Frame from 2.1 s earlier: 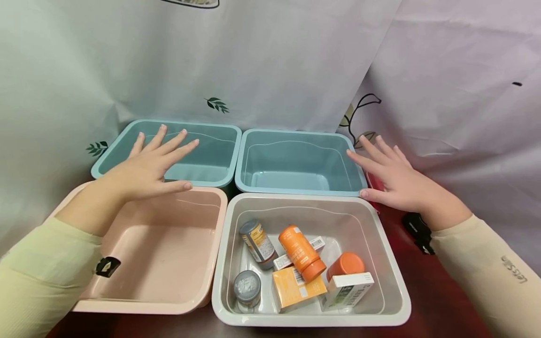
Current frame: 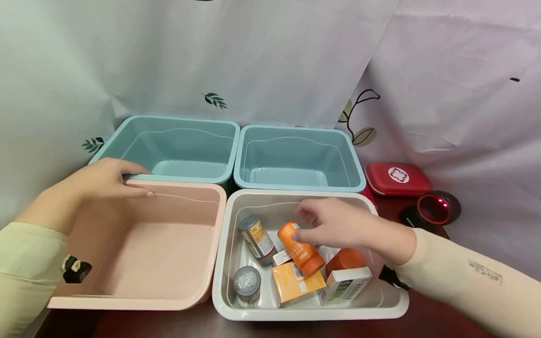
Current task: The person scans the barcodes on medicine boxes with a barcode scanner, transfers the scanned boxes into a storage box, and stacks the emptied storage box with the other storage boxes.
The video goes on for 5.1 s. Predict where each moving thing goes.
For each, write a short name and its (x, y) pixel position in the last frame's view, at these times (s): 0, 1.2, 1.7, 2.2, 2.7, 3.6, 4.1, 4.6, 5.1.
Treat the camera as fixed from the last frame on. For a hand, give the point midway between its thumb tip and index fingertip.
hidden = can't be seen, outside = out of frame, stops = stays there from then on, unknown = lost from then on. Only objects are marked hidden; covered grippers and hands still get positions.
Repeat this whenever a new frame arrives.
orange medicine bottle: (300, 249) (288, 239) (288, 229) (318, 210) (368, 191) (421, 206) (425, 221) (427, 222) (422, 200)
right hand: (291, 231) (291, 247) (286, 233) (315, 213) (372, 196) (424, 200) (434, 209) (436, 209) (429, 193)

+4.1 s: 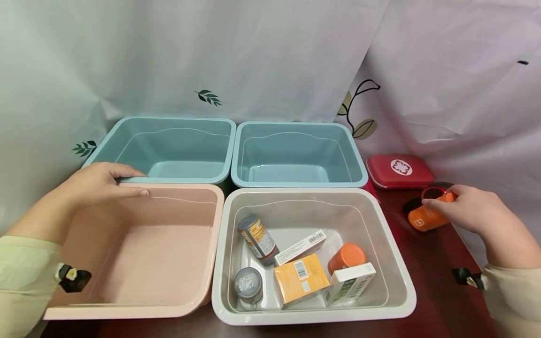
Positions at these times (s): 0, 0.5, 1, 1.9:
orange medicine bottle: (432, 214) (433, 216) (429, 193) (365, 135)
right hand: (440, 202) (443, 202) (436, 186) (364, 125)

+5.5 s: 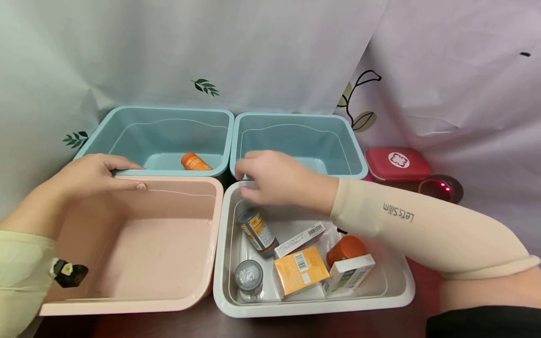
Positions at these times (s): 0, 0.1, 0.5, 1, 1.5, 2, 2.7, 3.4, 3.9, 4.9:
gray bottle with yellow and white label: (258, 231) (258, 231) (258, 231) (256, 230) (256, 229) (256, 222) (255, 214) (286, 197) (340, 184) (431, 196)
right hand: (236, 185) (240, 197) (258, 228) (258, 242) (256, 245) (258, 239) (257, 230) (286, 214) (340, 195) (434, 202)

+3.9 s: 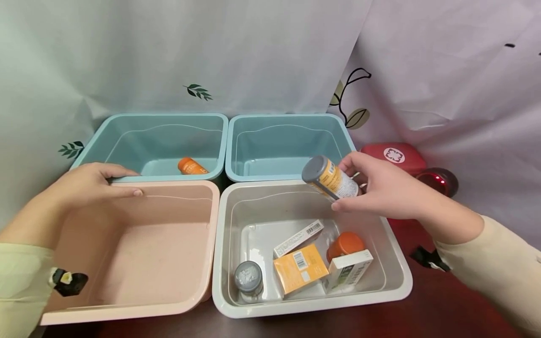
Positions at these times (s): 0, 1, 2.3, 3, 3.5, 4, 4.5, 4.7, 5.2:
gray bottle with yellow and white label: (332, 181) (423, 189) (430, 207) (428, 204) (427, 200) (419, 191) (407, 168) (406, 153) (352, 142)
right hand: (333, 193) (427, 195) (436, 196) (440, 194) (438, 192) (426, 183) (410, 154) (408, 136) (349, 117)

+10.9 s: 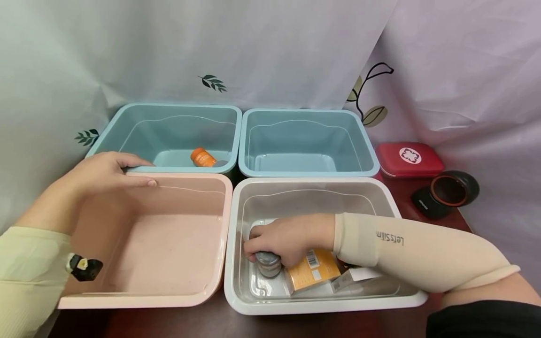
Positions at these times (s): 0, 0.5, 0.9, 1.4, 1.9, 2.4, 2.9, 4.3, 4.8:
gray bottle with yellow and white label: (269, 262) (267, 255) (268, 240) (275, 232) (274, 231) (275, 231) (275, 230) (354, 182) (414, 189)
right hand: (267, 264) (260, 266) (263, 244) (270, 234) (272, 234) (272, 233) (274, 232) (363, 186) (425, 186)

